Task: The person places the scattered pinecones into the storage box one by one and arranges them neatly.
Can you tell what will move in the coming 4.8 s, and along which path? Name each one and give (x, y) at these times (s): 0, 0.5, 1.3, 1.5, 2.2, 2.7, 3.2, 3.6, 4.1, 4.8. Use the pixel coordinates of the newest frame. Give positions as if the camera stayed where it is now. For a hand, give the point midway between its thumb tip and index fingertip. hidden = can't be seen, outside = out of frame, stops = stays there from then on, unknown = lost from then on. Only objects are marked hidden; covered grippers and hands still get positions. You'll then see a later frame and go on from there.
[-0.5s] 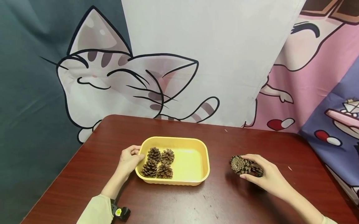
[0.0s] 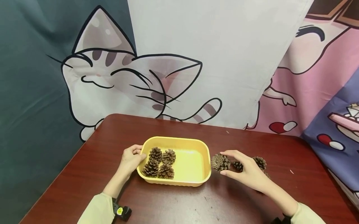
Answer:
brown pinecone: (220, 163) (204, 163) (189, 171) (187, 171) (183, 171) stops
right hand: (222, 164) (204, 165) (185, 172) (184, 173) (178, 174) (180, 173) (189, 170) (206, 165) (230, 163) (239, 163)

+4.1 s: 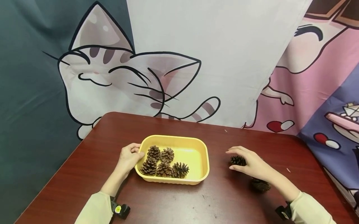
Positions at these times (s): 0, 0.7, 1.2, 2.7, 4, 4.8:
brown pinecone: (238, 162) (239, 162) (238, 162) (230, 154) (191, 147) (184, 152)
right hand: (228, 162) (237, 162) (236, 163) (229, 156) (191, 147) (182, 153)

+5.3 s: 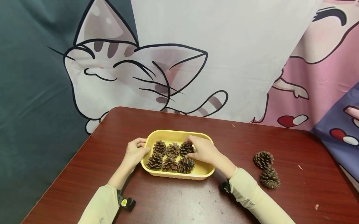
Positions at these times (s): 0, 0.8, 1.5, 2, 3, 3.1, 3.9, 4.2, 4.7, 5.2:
brown pinecone: (270, 178) (270, 178) (270, 178) (270, 178) (271, 178) (270, 178) (268, 179) (269, 179) (265, 177) (245, 172)
right hand: (185, 150) (184, 148) (188, 141) (219, 149) (275, 169) (273, 170) (270, 177) (272, 178) (269, 176) (248, 172)

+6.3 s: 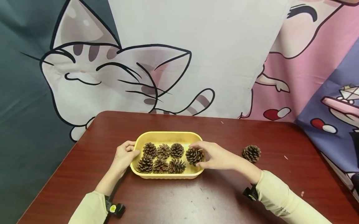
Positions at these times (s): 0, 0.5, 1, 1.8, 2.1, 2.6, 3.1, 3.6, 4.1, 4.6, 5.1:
brown pinecone: (194, 156) (191, 162) (192, 164) stops
right hand: (192, 156) (187, 163) (187, 164) (194, 163) (202, 160) (220, 155) (246, 150) (253, 151) (252, 154) stops

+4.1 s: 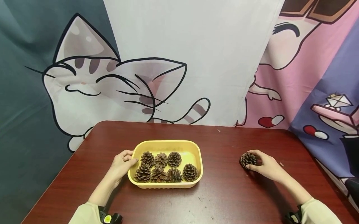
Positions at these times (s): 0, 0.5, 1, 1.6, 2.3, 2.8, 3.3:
brown pinecone: (248, 161) (249, 161) (249, 162) (244, 157) (220, 145) (200, 142) (187, 150)
right hand: (248, 160) (248, 161) (248, 161) (244, 156) (220, 145) (202, 143) (188, 151)

